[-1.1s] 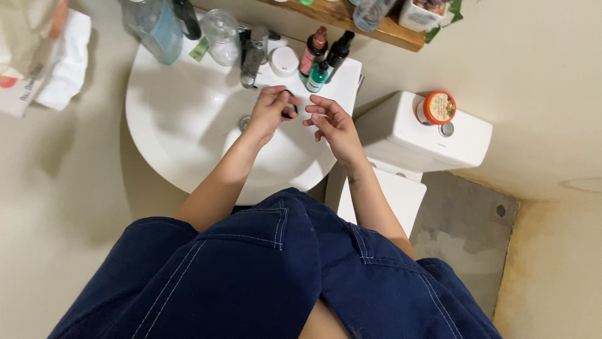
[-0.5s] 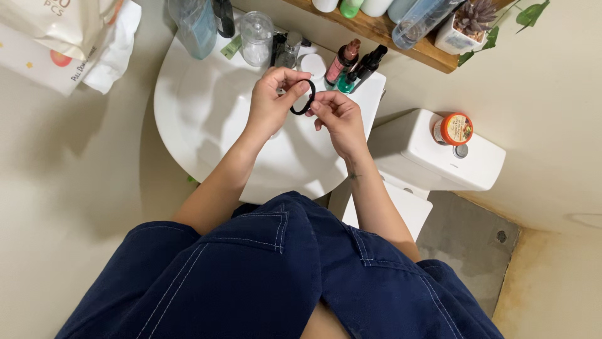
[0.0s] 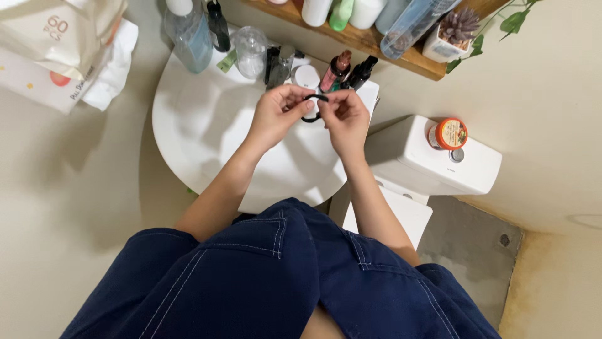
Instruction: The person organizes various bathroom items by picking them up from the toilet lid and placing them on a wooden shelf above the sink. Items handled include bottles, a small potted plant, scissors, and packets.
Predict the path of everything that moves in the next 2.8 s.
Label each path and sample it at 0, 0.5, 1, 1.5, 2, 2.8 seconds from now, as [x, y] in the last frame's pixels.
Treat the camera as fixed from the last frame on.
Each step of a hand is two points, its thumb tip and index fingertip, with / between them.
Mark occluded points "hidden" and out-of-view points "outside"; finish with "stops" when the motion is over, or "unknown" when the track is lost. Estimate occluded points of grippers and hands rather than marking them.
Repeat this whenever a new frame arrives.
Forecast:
black hair tie: [314, 107] [311, 102] [279, 101] hidden hidden hidden
left hand: [311, 104]/[312, 96] [300, 99]/[300, 92] [277, 122]/[269, 112] unknown
right hand: [323, 102]/[328, 99] [322, 103]/[328, 96] [307, 75]/[314, 57] outside unknown

